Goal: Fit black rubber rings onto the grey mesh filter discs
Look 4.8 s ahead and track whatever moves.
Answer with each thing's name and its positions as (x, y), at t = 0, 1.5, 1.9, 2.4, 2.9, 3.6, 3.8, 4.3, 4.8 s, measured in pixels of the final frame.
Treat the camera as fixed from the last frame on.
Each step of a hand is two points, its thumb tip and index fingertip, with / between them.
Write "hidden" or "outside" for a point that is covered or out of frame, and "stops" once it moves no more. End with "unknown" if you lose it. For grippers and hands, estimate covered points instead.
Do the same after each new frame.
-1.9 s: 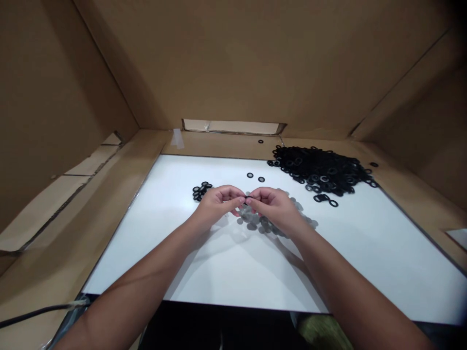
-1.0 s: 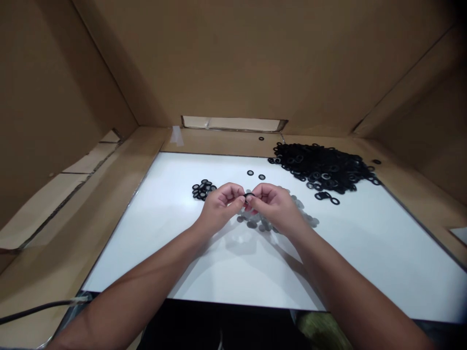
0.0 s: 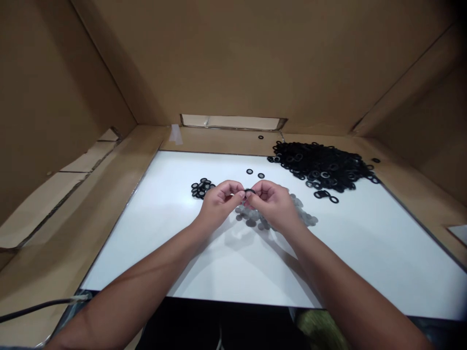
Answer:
right hand: (247, 194)/(253, 198) (245, 198)/(251, 201) (246, 192)/(250, 197) (247, 195)/(253, 200) (246, 193)/(249, 196) (246, 201)/(239, 192) (245, 204)/(237, 195) (244, 203)/(242, 195) (245, 204)/(238, 195)

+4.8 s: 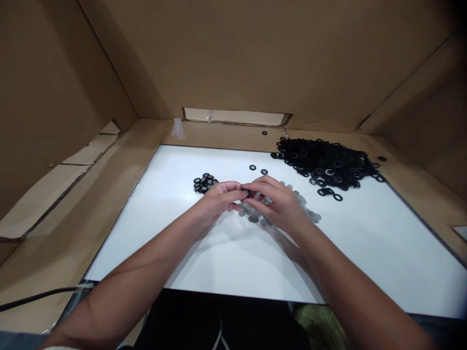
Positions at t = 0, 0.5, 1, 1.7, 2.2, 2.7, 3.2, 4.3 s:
right hand: (248, 199)/(242, 190) (248, 199)/(242, 190) (245, 198)/(247, 189) (243, 199)/(246, 187) (244, 199)/(241, 188) (241, 200)/(246, 188) stops

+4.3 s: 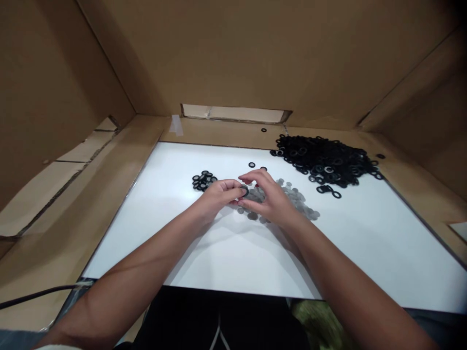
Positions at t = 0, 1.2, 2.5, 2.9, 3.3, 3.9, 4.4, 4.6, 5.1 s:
black rubber ring with mesh disc: (244, 192) (244, 192) (243, 189) (243, 189) (244, 191) (244, 191) (244, 190) (244, 186) (209, 181)
left hand: (248, 190)/(243, 195) (248, 191)/(245, 195) (248, 190)/(242, 196) (248, 191)/(241, 196) (249, 191)/(241, 196) (248, 190)/(241, 196) (247, 190)/(242, 195) (247, 184)/(247, 190) (189, 150)/(196, 155)
right hand: (240, 200)/(240, 184) (242, 199)/(240, 187) (243, 196)/(242, 188) (241, 196)/(245, 187) (239, 199)/(244, 186) (241, 196)/(247, 188) (240, 196)/(239, 185) (243, 192)/(242, 184) (207, 184)/(204, 173)

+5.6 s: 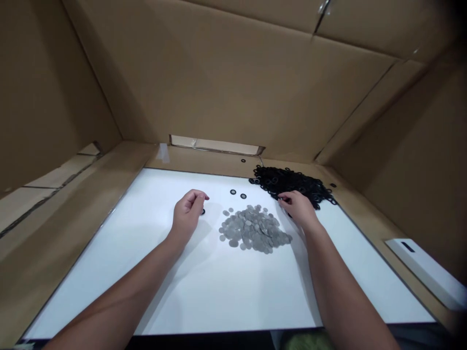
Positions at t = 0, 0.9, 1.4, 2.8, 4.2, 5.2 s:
black rubber ring: hidden (267, 193) (226, 211) (227, 208) (231, 217) (230, 213)
left hand: (202, 195)/(205, 201) (215, 203)/(217, 209) (226, 212)/(226, 216) (228, 213)/(224, 210) (229, 218)/(228, 218) (228, 215)/(227, 214)
right hand: (282, 200)/(278, 197) (271, 193)/(268, 194) (237, 225)/(233, 221) (227, 210)/(232, 207) (229, 216)/(234, 220) (227, 214)/(230, 217)

